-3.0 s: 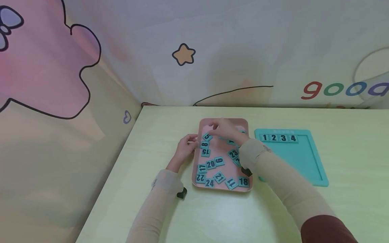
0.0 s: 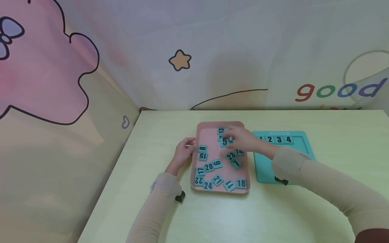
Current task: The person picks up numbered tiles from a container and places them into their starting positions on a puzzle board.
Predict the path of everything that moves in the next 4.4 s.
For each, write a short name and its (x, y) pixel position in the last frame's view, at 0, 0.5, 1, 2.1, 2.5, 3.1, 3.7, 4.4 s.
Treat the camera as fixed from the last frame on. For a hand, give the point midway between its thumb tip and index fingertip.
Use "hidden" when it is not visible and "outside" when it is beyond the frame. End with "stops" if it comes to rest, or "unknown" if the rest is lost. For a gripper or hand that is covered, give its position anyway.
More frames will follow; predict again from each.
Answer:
teal number 5 tile: (225, 142) (249, 142) (276, 134) (301, 137) (299, 139) (298, 139) (298, 139) hidden
right hand: (224, 140) (247, 140) (273, 132) (295, 136) (294, 138) (295, 138) (287, 134) (265, 134)

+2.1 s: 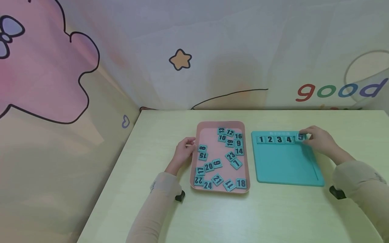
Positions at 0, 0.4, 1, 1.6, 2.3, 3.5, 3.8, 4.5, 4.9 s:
right hand: (296, 136) (295, 138) (295, 138) (288, 134) (266, 134) (228, 149) (222, 153) (217, 158) (218, 161)

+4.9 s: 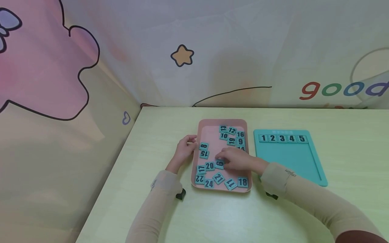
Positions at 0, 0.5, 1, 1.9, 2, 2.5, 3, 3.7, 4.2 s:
teal number 6 tile: (219, 164) (221, 168) (222, 165) (250, 142) (254, 141) (265, 142) stops
right hand: (219, 160) (220, 164) (222, 162) (249, 140) (253, 140) (263, 141) (264, 143) (263, 144) (257, 142)

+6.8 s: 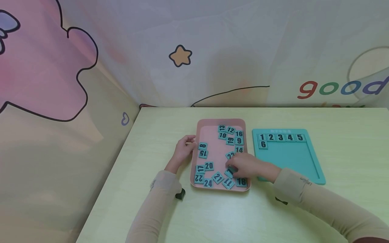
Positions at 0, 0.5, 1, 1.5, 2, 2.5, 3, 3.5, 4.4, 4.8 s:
teal number 7 tile: (230, 172) (229, 171) (227, 168) (233, 154) (251, 141) (268, 140) (275, 144) stops
right hand: (228, 168) (228, 169) (229, 166) (234, 152) (251, 140) (268, 139) (273, 143) (271, 144) (264, 141) (252, 143)

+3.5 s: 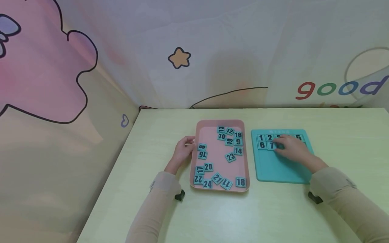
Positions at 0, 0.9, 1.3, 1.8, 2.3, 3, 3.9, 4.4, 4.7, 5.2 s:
right hand: (270, 144) (263, 142) (251, 144) (239, 148) (225, 145) (208, 136) (204, 142) (204, 146) (205, 149) (206, 146)

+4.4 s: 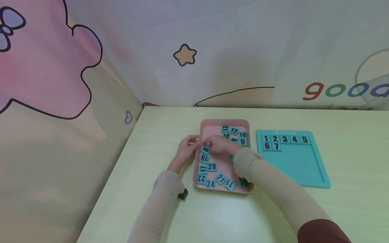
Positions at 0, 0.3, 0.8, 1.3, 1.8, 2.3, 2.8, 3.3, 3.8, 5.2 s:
teal number 8 tile: (205, 150) (206, 151) (209, 147) (219, 142) (244, 135) (268, 137) (281, 142) (287, 146) (286, 145) hidden
right hand: (207, 146) (208, 149) (210, 145) (220, 140) (243, 134) (267, 136) (279, 141) (284, 144) (284, 144) (252, 138)

